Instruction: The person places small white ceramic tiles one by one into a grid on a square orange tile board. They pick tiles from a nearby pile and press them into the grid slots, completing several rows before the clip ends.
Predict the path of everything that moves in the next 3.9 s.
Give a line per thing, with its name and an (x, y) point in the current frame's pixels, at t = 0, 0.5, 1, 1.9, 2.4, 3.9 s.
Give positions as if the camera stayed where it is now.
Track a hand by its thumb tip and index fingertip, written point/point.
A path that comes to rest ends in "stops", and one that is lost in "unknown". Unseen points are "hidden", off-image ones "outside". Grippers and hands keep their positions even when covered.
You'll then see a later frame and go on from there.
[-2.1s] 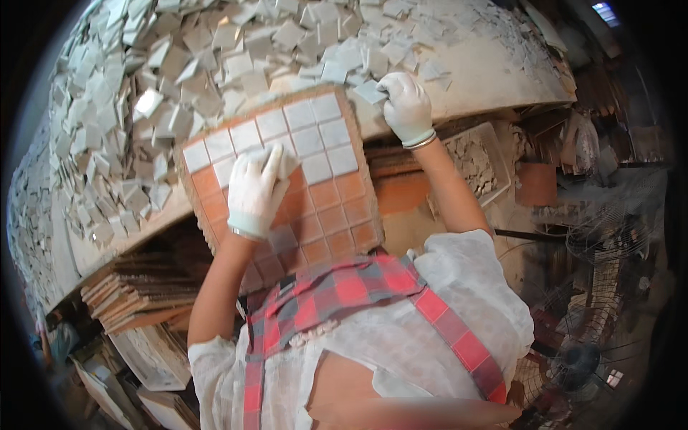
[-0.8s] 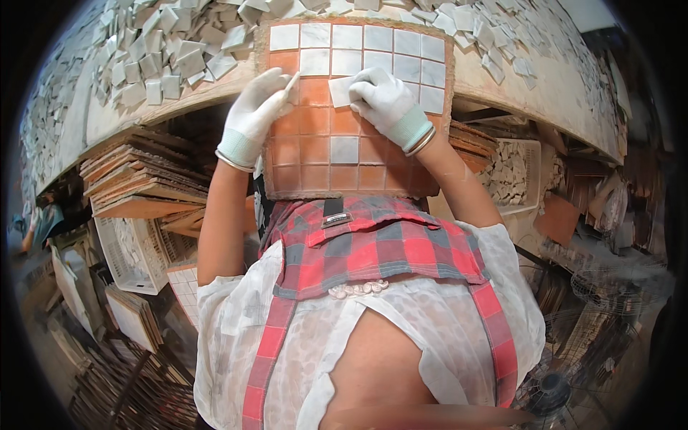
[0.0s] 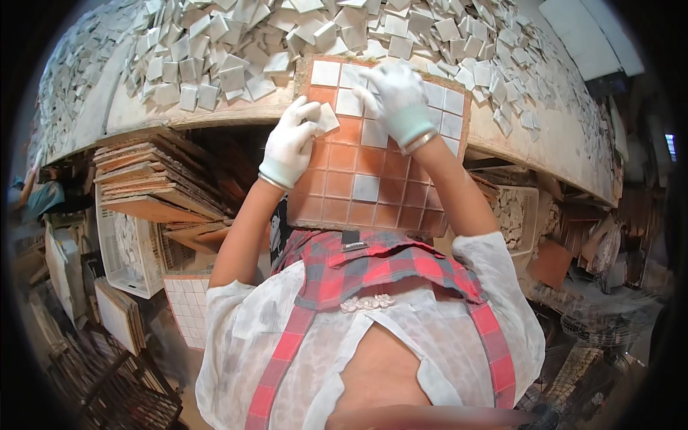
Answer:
small white square tile: hidden hidden hidden hidden (322, 70) (319, 97)
left hand: (310, 130)/(320, 125) (308, 136)/(314, 115) (317, 72)/(317, 63) (326, 48)/(333, 39) (322, 68)/(323, 60) (336, 141)/(356, 122)
right hand: (357, 93)/(365, 84) (350, 34)/(363, 44) (358, 145)/(363, 144) (477, 39)/(457, 38) (352, 38)/(376, 23) (404, 144)/(405, 140)

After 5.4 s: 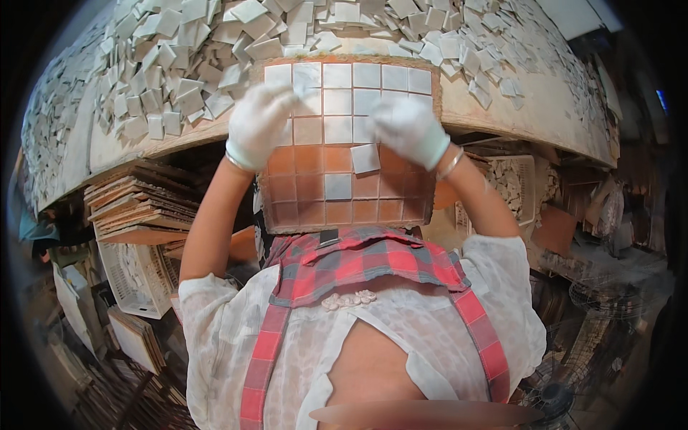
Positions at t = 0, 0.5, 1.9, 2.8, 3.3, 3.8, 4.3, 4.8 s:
small white square tile: hidden (277, 131) (283, 162) stops
small white square tile: hidden (295, 128) (295, 128) (291, 129) (294, 148) (293, 150) (308, 159) (304, 169)
small white square tile: hidden hidden (362, 101) (355, 122) (331, 155) stops
small white square tile: hidden hidden (324, 113) (324, 113) (324, 113) (330, 119) (342, 115) (342, 117)
left hand: (292, 103)/(296, 94) (279, 142)/(269, 122) (284, 157)/(283, 140) (276, 132)/(280, 120) (275, 158)/(286, 149) (294, 162)/(284, 136) (305, 166)/(302, 157) (304, 180)/(301, 169)
right hand: (373, 123)/(379, 117) (355, 12)/(359, 7) (375, 75)/(376, 51) (365, 120)/(368, 119) (336, 142)/(340, 131) (350, 118)/(353, 100) (344, 136)/(341, 119) (354, 126)/(357, 116)

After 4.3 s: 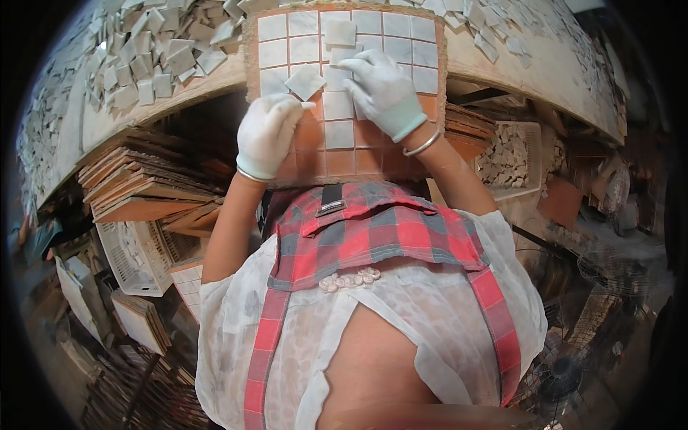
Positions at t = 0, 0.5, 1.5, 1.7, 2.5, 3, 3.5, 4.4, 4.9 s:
small white square tile: (342, 59) (342, 59) (344, 62) (351, 74) (398, 105) stops
small white square tile: (340, 33) (340, 33) (340, 33) (363, 46) (400, 75) (397, 71) (397, 132) stops
left hand: (303, 115)/(299, 104) (302, 131)/(299, 119) (308, 50)/(303, 28) (327, 36)/(328, 5) (377, 97)/(382, 62) (358, 118)/(376, 109) (355, 112)/(367, 102) (333, 116)/(341, 81) (339, 117)/(346, 84)
right hand: (345, 83)/(341, 65) (355, 70)/(357, 60) (345, 71)/(365, 52) (363, 72)/(373, 66) (432, 131)/(426, 121) (395, 85)/(409, 59) (403, 144)/(404, 136) (426, 112)/(432, 101) (409, 2)/outside

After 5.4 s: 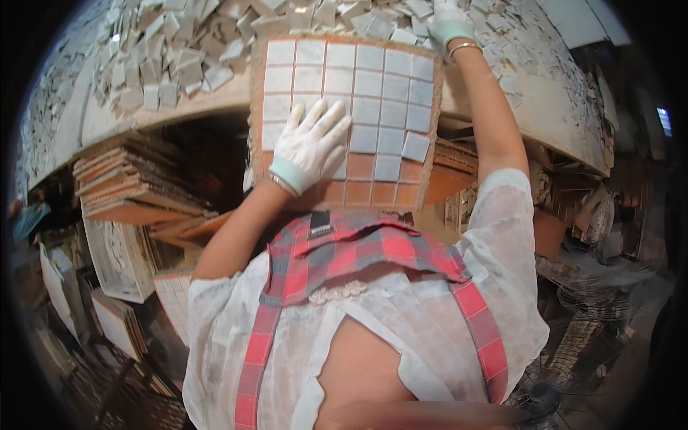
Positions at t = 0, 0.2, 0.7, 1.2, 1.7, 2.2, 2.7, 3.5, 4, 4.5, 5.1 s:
small white square tile: hidden hidden hidden hidden (327, 104) (311, 107) (349, 93) hidden hidden hidden hidden
small white square tile: hidden hidden hidden hidden (355, 94) (359, 80) (393, 131) (364, 156) stops
small white square tile: hidden hidden hidden hidden hidden hidden hidden hidden hidden (379, 23) (303, 105)
left hand: (338, 149)/(345, 115) (331, 145)/(313, 97) (323, 156)/(320, 117) (324, 170)/(328, 132) (305, 117)/(292, 81) (314, 116)/(304, 96) (333, 90)/(340, 80) (401, 80)/(416, 58) (408, 42)/(409, 27) (370, 8)/(373, 7) (272, 107)/(269, 96)
right hand: (432, 14)/(435, 4) (405, 18)/(412, 5) (406, 14)/(412, 12) (401, 12)/(405, 9) (377, 71)/(384, 53) (368, 85)/(368, 80) (408, 141)/(404, 137) (417, 158)/(415, 153) (447, 54)/(464, 27) (454, 45)/(453, 33) (341, 100)/(338, 80)

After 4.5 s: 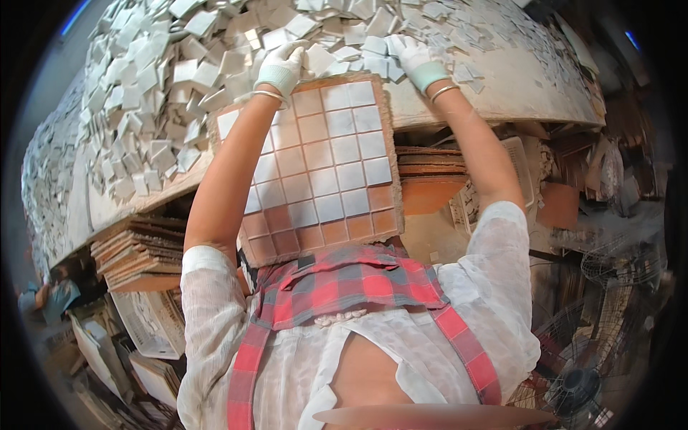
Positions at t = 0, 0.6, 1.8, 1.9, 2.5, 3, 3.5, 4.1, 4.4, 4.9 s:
small white square tile: (316, 59) (263, 167) (279, 217) stops
small white square tile: hidden (279, 140) (281, 125) (280, 122) (248, 224) (255, 224) stops
small white square tile: hidden hidden (292, 145) (292, 145) (292, 145) (292, 145) (296, 151) (258, 158) (256, 172) (252, 211)
small white square tile: hidden hidden hidden hidden (304, 136) (310, 133) (308, 132) (287, 146) (290, 134) (306, 172)
small white square tile: hidden hidden hidden hidden (312, 146) (319, 142) (316, 140) (320, 138) (323, 136) (326, 134)
left hand: (301, 49)/(305, 46) (238, 174)/(233, 165) (281, 230)/(283, 218) (281, 230)/(283, 218) (233, 224)/(224, 209) (268, 231)/(266, 207) (300, 158)/(286, 125) (245, 165)/(248, 157) (263, 194)/(252, 170) (242, 225)/(247, 210)
right hand: (398, 52)/(394, 40) (298, 149)/(289, 132) (288, 134)/(287, 116) (287, 126)/(289, 113) (266, 229)/(256, 220) (316, 152)/(325, 116) (312, 151)/(314, 114) (299, 165)/(284, 129) (291, 143)/(296, 133) (310, 154)/(308, 158)

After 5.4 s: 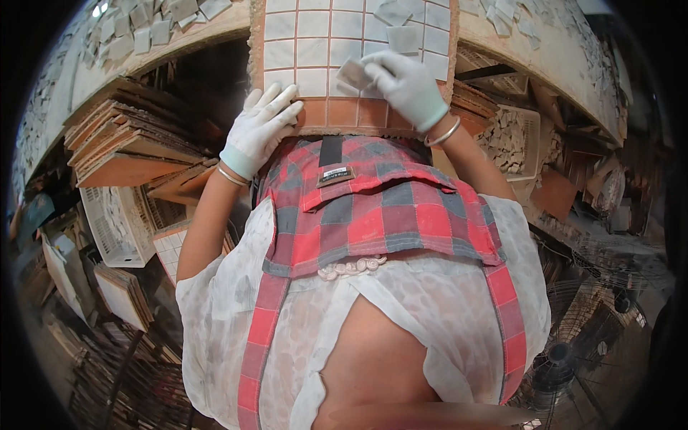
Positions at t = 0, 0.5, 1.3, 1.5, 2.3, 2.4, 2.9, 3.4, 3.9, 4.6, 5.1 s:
small white square tile: (356, 75) (342, 119) (369, 113) stops
small white square tile: (404, 40) (404, 40) (404, 40) (401, 41) (302, 104) (307, 114) stops
small white square tile: (393, 12) (393, 12) (393, 12) (393, 12) (389, 16) (385, 16) (433, 27) (429, 92) stops
left hand: (287, 129)/(297, 103) (281, 131)/(293, 106) (300, 90)/(306, 78) (376, 55)/(385, 32) (302, 124)/(307, 105) (306, 125)/(313, 106) (301, 131)/(322, 109) (374, 132)/(401, 111) outside outside outside
right hand: (367, 76)/(362, 71) (345, 124)/(344, 111) (373, 124)/(372, 116) (405, 85)/(402, 76) (386, 30)/(391, 5) (383, 31)/(386, 6) (442, 24)/(436, 20) (427, 103)/(429, 83) outside outside outside

